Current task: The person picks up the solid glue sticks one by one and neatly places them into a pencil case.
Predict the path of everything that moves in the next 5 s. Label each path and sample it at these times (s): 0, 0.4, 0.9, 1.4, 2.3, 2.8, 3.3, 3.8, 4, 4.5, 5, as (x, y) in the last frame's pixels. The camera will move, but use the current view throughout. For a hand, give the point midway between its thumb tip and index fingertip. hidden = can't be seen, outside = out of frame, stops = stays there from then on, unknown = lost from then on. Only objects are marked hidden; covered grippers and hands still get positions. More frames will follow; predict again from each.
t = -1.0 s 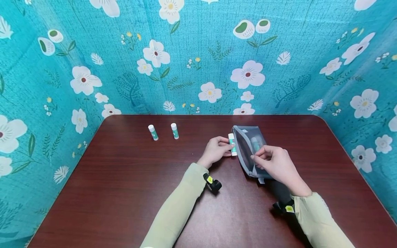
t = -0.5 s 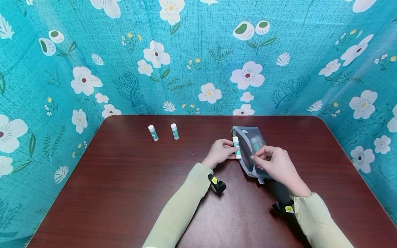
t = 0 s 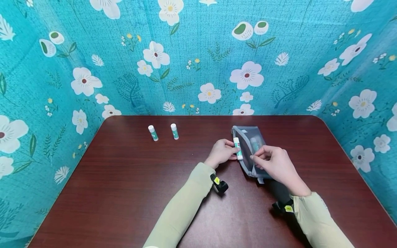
left hand: (241, 148) (242, 146) (239, 142) (232, 138) (216, 132) (211, 130) (204, 131) (197, 131) (194, 132) (184, 128) (178, 124)

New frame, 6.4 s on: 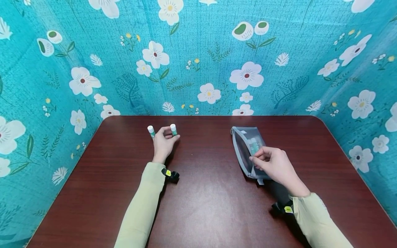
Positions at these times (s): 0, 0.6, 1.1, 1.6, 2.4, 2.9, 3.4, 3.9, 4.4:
white and green glue stick: (174, 132) (174, 131) (177, 129) (180, 129) (189, 130) (196, 132) (205, 134) (217, 139) (224, 141)
left hand: (178, 132) (178, 133) (181, 132) (183, 132) (193, 133) (199, 135) (209, 137) (221, 142) (228, 144)

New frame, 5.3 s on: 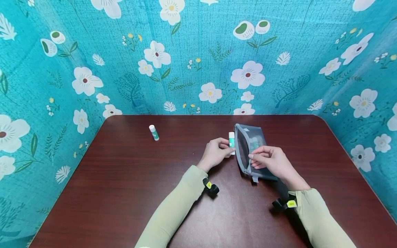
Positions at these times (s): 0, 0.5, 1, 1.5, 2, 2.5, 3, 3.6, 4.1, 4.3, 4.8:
white and green glue stick: (232, 143) (235, 145) (237, 147) (246, 148) stops
left hand: (236, 146) (240, 148) (242, 150) (243, 149) (238, 145) (230, 139) (220, 136) (206, 131) (194, 128) (188, 127) (170, 122)

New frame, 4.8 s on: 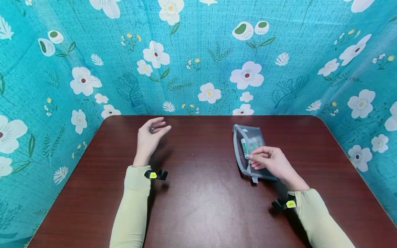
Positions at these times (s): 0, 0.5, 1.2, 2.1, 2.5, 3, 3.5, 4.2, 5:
left hand: (169, 122) (157, 119) (151, 122) (156, 130) (159, 132) (159, 134) (159, 136) (159, 136) (161, 134)

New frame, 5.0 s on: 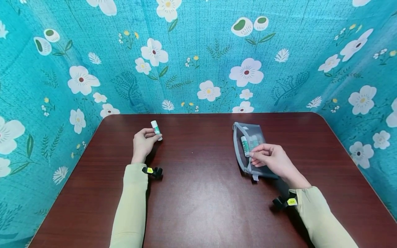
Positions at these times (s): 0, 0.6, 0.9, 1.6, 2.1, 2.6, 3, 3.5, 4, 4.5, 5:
white and green glue stick: (156, 130) (158, 130) (160, 131) (165, 131) (169, 131) (174, 130) (179, 131) (193, 131) (204, 132) (213, 133) (222, 137)
left hand: (161, 132) (162, 132) (164, 133) (169, 134) (173, 134) (177, 134) (183, 133) (197, 134) (208, 135) (216, 136) (226, 140)

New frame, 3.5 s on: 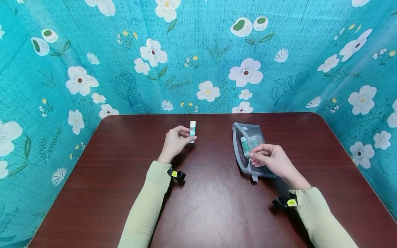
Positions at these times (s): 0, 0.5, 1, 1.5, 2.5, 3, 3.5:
white and green glue stick: (192, 132) (204, 132) (212, 133) (221, 137) (231, 142) (236, 143) (240, 146)
left hand: (196, 135) (207, 135) (216, 136) (225, 141) (235, 145) (240, 146) (242, 145)

